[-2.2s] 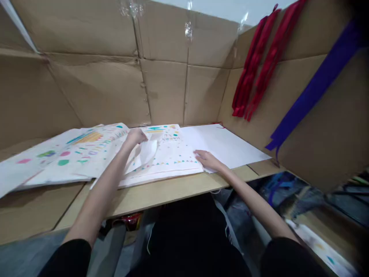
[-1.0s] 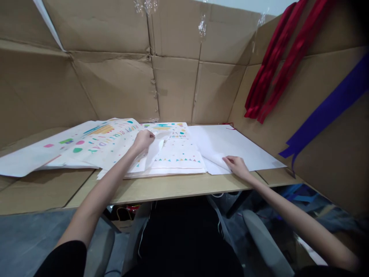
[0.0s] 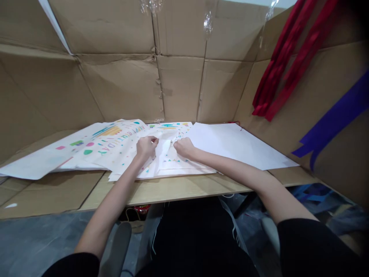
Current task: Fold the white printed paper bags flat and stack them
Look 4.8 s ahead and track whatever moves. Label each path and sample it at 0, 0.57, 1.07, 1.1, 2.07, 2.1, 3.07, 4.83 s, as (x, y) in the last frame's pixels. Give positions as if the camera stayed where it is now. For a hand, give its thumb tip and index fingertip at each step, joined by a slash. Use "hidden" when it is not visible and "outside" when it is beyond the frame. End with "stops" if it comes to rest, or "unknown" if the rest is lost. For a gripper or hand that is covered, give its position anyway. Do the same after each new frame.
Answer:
white Happy Birthday printed bag: (118, 145) (118, 144) (117, 145) (117, 145) (117, 146) (117, 146) (116, 144) (128, 142)
plain white paper sheet: (222, 146) (205, 150) (197, 160) (198, 160) (198, 150) (198, 150) hidden (207, 177)
right hand: (177, 145)/(176, 145) (164, 143)/(164, 142) (166, 144)/(165, 142) (168, 145)/(167, 143) (201, 163)/(195, 165) (198, 162)/(193, 164) unknown

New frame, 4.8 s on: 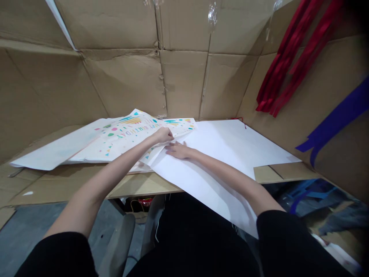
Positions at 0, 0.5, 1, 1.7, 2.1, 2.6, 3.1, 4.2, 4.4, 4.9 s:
white Happy Birthday printed bag: (133, 137) (133, 136) (123, 141) (128, 138) (129, 140) (123, 143) (123, 144) (132, 142) (129, 144) (135, 144)
plain white paper sheet: (209, 171) (211, 169) (205, 154) (204, 149) (212, 151) (211, 150) hidden (215, 148) (211, 148) (218, 149)
left hand: (172, 138)/(172, 141) (175, 146)/(177, 147) (168, 146)/(166, 147) (172, 132)/(169, 132) (182, 140)/(180, 141) (179, 142)/(177, 144) (178, 145)/(176, 146) (184, 140)/(182, 143) (185, 140)/(183, 141) (188, 142)/(187, 146)
right hand: (165, 152)/(163, 148) (251, 158)/(257, 159) (235, 144)/(236, 144) (231, 143)/(234, 142) (237, 147)/(243, 145) (238, 144)/(242, 144) unknown

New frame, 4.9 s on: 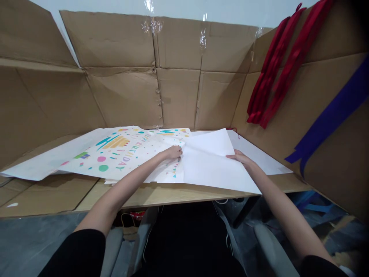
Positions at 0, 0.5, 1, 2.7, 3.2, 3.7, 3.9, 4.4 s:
white Happy Birthday printed bag: (128, 154) (134, 155) (140, 154) hidden (170, 155) (165, 152) stops
left hand: (180, 152)/(180, 156) (189, 153)/(188, 156) (194, 152)/(193, 155) unknown
right hand: (226, 158)/(223, 150) (228, 157)/(224, 149) (216, 156)/(214, 149) unknown

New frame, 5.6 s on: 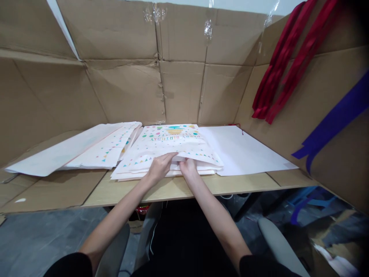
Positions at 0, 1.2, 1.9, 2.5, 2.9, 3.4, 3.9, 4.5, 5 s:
left hand: (169, 160)/(179, 154) (169, 161)/(180, 155) (169, 161)/(179, 156) (171, 164)/(172, 160) (154, 164)/(157, 161) (132, 161)/(129, 153) (127, 164)/(126, 153) (122, 165)/(122, 159) (131, 162)/(124, 159)
right hand: (186, 151)/(184, 145) (185, 148)/(183, 142) (184, 147)/(182, 140) (217, 160)/(216, 166) (217, 154)/(220, 152) (218, 163)/(219, 153) (217, 162)/(216, 150) (211, 162)/(207, 154) (200, 166)/(201, 155)

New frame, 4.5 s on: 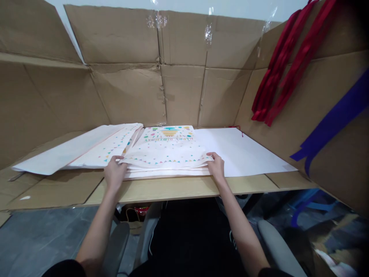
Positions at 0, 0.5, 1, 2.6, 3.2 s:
white Happy Birthday printed bag: (167, 148) (168, 148) (167, 161) stops
white Happy Birthday printed bag: (69, 148) (69, 148) (69, 148) (80, 144) (142, 133)
left hand: (124, 164)/(123, 158) (133, 162)/(125, 159) (124, 152)/(120, 151) (119, 125)/(116, 128) (181, 113)/(186, 111)
right hand: (211, 163)/(207, 155) (199, 166)/(201, 156) (213, 153)/(206, 155) (210, 158)/(206, 159) (192, 158)/(188, 141)

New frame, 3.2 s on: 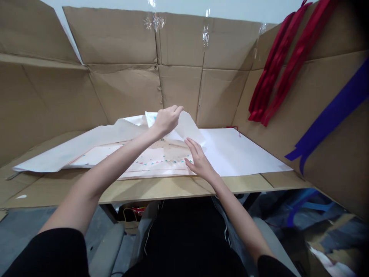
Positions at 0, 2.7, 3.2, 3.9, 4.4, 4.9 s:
white Happy Birthday printed bag: (135, 132) hidden (126, 140) (120, 150) (131, 144) (137, 144)
plain white paper sheet: (238, 152) (238, 152) (238, 152) (238, 152) (238, 152) (229, 151)

